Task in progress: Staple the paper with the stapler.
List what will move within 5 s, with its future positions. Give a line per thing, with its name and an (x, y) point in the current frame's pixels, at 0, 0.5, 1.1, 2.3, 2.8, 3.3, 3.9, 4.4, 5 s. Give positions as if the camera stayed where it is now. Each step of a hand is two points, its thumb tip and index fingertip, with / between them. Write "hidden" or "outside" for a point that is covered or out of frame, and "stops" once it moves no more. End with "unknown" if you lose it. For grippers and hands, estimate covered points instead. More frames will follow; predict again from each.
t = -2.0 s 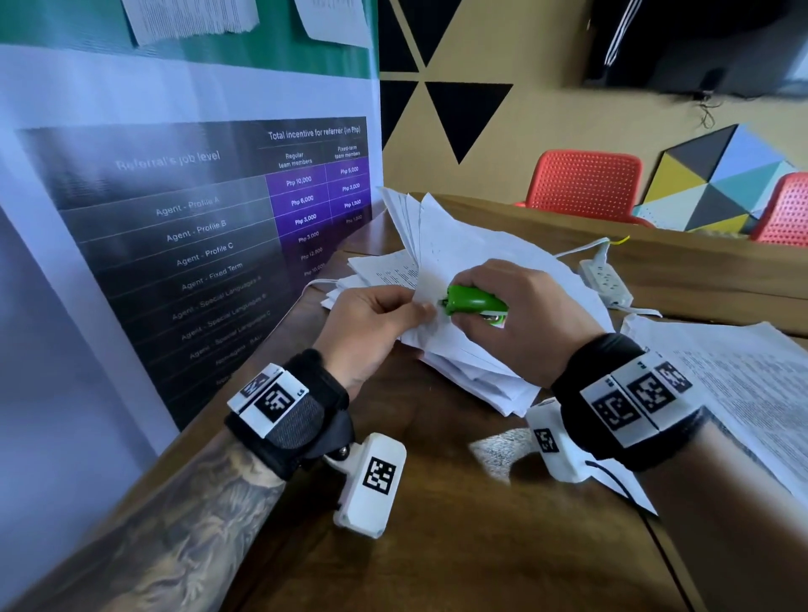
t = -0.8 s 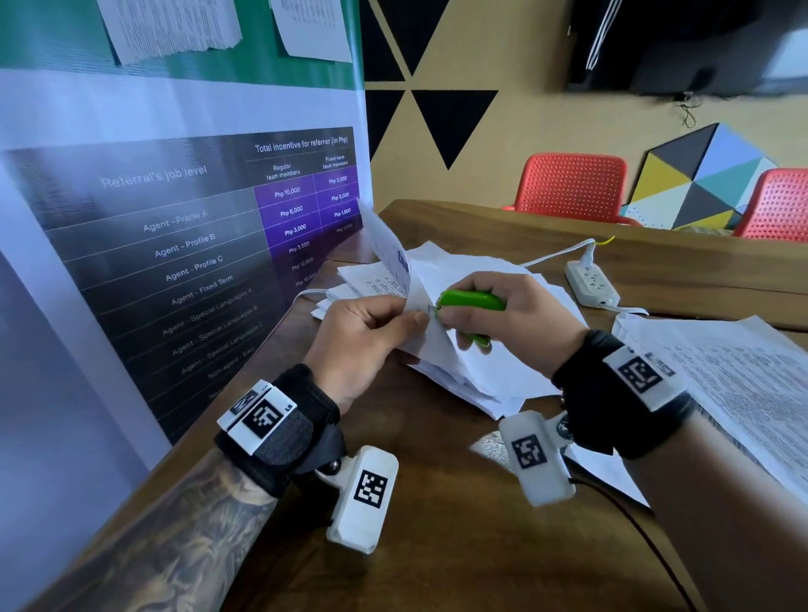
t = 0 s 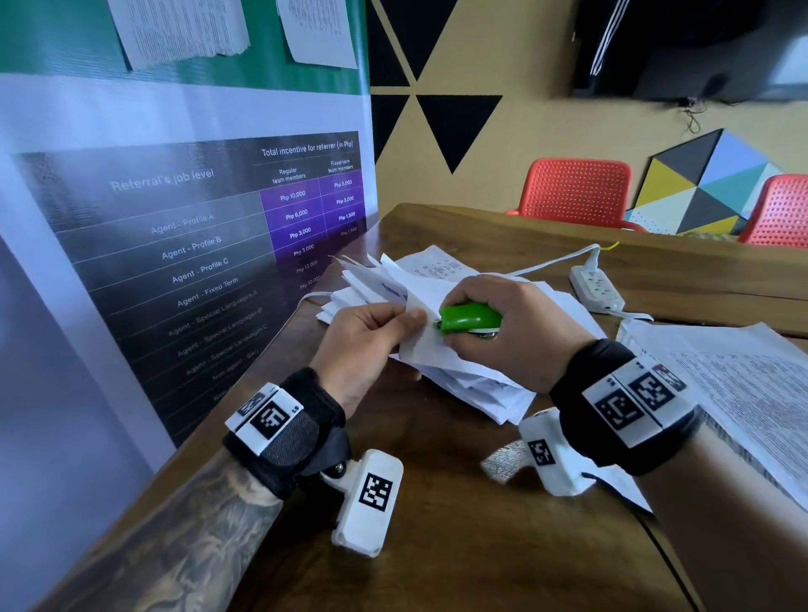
small green stapler: (470, 319) (466, 322) (463, 319) (456, 323) (456, 322) (453, 332) (463, 324) (483, 307) (459, 309)
printed paper packet with blue handwriting: (467, 309) (465, 300) (465, 293) (458, 288) (458, 290) (459, 291) (450, 294) (512, 314) (474, 303)
left hand: (421, 313)/(437, 326) (426, 313)/(434, 327) (423, 313)/(435, 325) (424, 310)/(438, 316) (416, 310)/(427, 317) (415, 316)/(426, 323) (410, 304)/(422, 312) (417, 312)/(424, 299) (409, 289)/(419, 298)
right hand: (451, 337)/(448, 317) (447, 336)/(448, 321) (447, 333)/(444, 315) (454, 340)/(434, 317) (439, 338)/(426, 305) (442, 352)/(425, 316) (421, 360)/(428, 298) (473, 325)/(459, 292) (448, 320)/(438, 300)

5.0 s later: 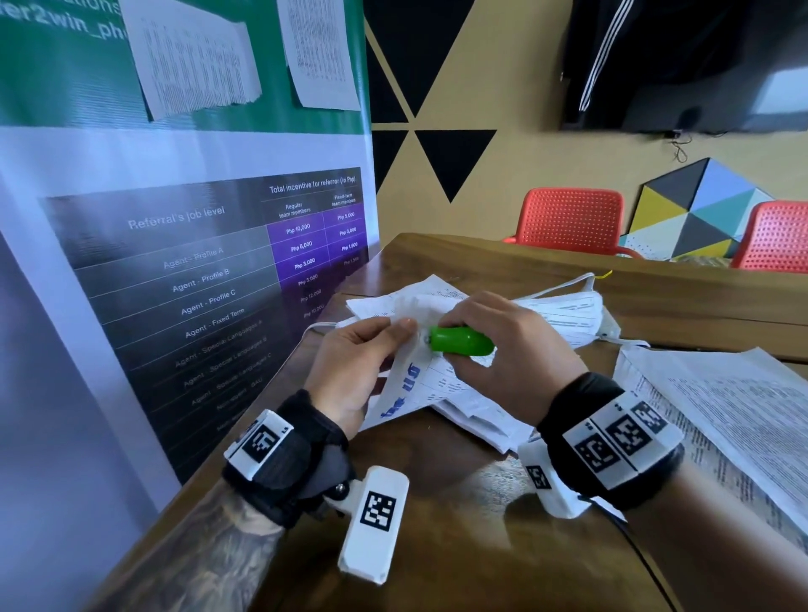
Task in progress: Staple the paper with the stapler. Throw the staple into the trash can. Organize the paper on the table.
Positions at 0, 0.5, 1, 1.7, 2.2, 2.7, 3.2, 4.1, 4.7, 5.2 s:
small green stapler: (460, 342) (459, 333) (465, 366) (478, 443) stops
printed paper packet with blue handwriting: (473, 336) (467, 346) (477, 361) (486, 344) (488, 348) (474, 365) (461, 372) (439, 388) (422, 396) (428, 392)
left hand: (411, 322)/(421, 331) (418, 327)/(428, 334) (424, 342)/(425, 361) (431, 345)/(437, 348) (430, 344)/(438, 343) (433, 363)/(442, 356) (427, 365)/(439, 377) (23, 433)/outside outside outside
right hand: (449, 352)/(439, 333) (435, 344)/(439, 328) (460, 381)/(449, 360) (438, 363)/(448, 370) (449, 357)/(459, 365) (452, 361)/(459, 364) (450, 366)/(439, 332) (442, 441)/(444, 416) (421, 457)/(440, 424) (443, 504)/(420, 410)

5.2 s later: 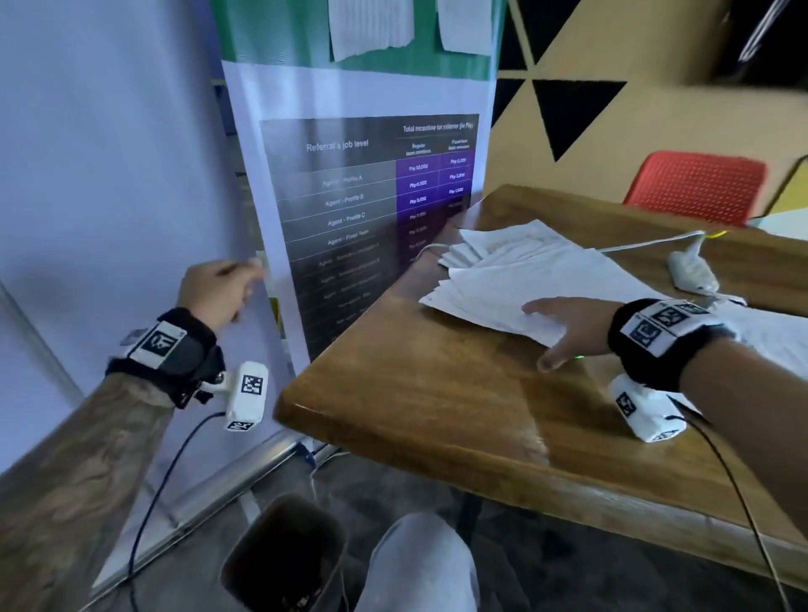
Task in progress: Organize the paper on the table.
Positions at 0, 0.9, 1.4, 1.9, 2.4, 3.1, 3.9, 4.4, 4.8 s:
printed paper packet with blue handwriting: (537, 290) (605, 150) (570, 183) (532, 203) (532, 207) (561, 233) (547, 266) (538, 296) (584, 209)
left hand: (261, 264)/(268, 279) (514, 173)/(510, 165) (475, 175)/(476, 153) (464, 210)/(465, 205) (442, 189)/(447, 194) (418, 213)/(429, 194) (421, 258)/(427, 242) (419, 276)/(432, 256) (424, 190)/(455, 172)
right hand: (536, 366)/(524, 307) (696, 146)/(706, 126) (690, 182)/(697, 150) (637, 221)/(654, 199) (646, 270)/(664, 242) (702, 260)/(722, 231) (678, 285)/(689, 256) (651, 306)/(642, 298) (717, 230)/(693, 219)

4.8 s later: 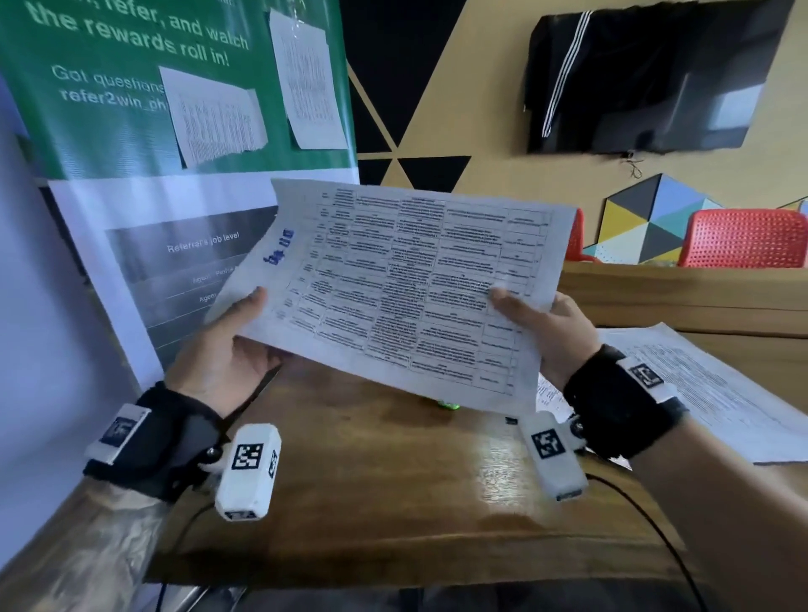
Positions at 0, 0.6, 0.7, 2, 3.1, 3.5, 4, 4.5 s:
small green stapler: (449, 405) (449, 405) (449, 405) (449, 405) (405, 338) (405, 340) (410, 346) (414, 338)
printed paper packet with blue handwriting: (404, 290) (400, 366) (405, 367) (331, 250) (310, 260) (326, 246) (338, 243) (331, 241)
left hand: (262, 294)/(291, 273) (310, 363)/(315, 338) (321, 382)/(323, 342) (379, 293)/(371, 316) (355, 288)/(358, 306) (365, 291)/(365, 305) (380, 309)/(383, 310) (376, 297)/(374, 299)
right hand: (498, 294)/(488, 284) (490, 349)/(484, 335) (481, 374)/(479, 351) (446, 339)/(427, 330) (395, 336)/(399, 345) (397, 330)/(391, 338) (399, 339)/(403, 356) (403, 331)/(402, 342)

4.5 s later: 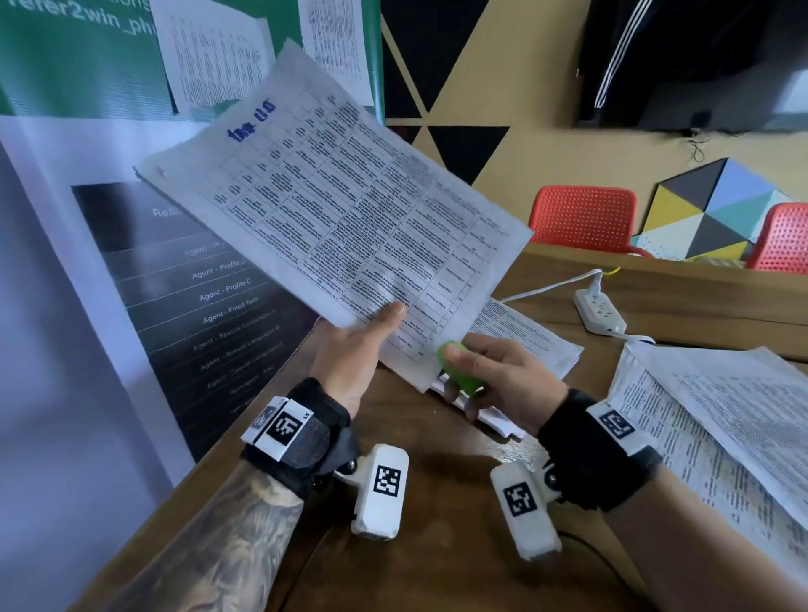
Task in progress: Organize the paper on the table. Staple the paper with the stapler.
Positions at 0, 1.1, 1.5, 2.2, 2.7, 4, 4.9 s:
small green stapler: (460, 368) (753, 449) (721, 483) (709, 568) outside (584, 478) (512, 352)
printed paper packet with blue handwriting: (347, 215) (503, 327) (425, 305) stops
stapled printed sheets: (713, 429) (713, 429) (747, 515) (675, 601) (605, 581) (525, 395) (521, 377)
left hand: (405, 298)/(402, 299) (570, 389)/(539, 402) (594, 458)/(567, 456) (522, 483)/(496, 479) (533, 431)/(496, 413) (449, 378)/(406, 359) (444, 382)/(432, 382)
right hand: (441, 350)/(438, 364) (722, 480)/(753, 478) (687, 504)/(713, 495) (631, 593)/(674, 555) outside (545, 500)/(546, 472) (481, 340)/(486, 335)

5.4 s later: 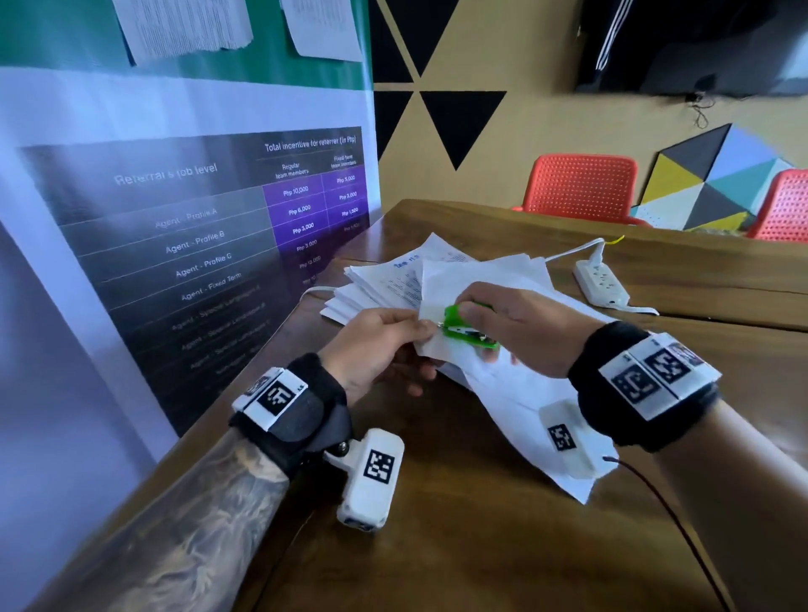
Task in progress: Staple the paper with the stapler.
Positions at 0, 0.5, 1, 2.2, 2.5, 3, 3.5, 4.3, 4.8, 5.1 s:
small green stapler: (468, 327) (494, 325) (489, 334) (491, 326) (493, 326) (491, 320) (481, 327) stops
stapled printed sheets: (518, 360) (530, 370) (535, 373) (526, 378) (527, 375) (531, 375) (532, 378) (535, 385) stops
left hand: (432, 325)/(440, 334) (445, 329)/(451, 350) (445, 335)/(450, 361) (449, 348)/(450, 347) (450, 340)/(456, 338) (439, 323)/(456, 337) (440, 325)/(455, 342) (446, 324)/(458, 338) (439, 320)/(456, 337) (448, 310)/(448, 334)
right hand: (455, 308)/(459, 323) (482, 342)/(469, 322) (479, 353)/(472, 337) (470, 330)/(486, 338) (472, 330)/(486, 336) (485, 338)/(471, 318) (474, 344)/(466, 326) (476, 347)/(459, 329) (476, 340)/(465, 323) (475, 343)/(457, 324)

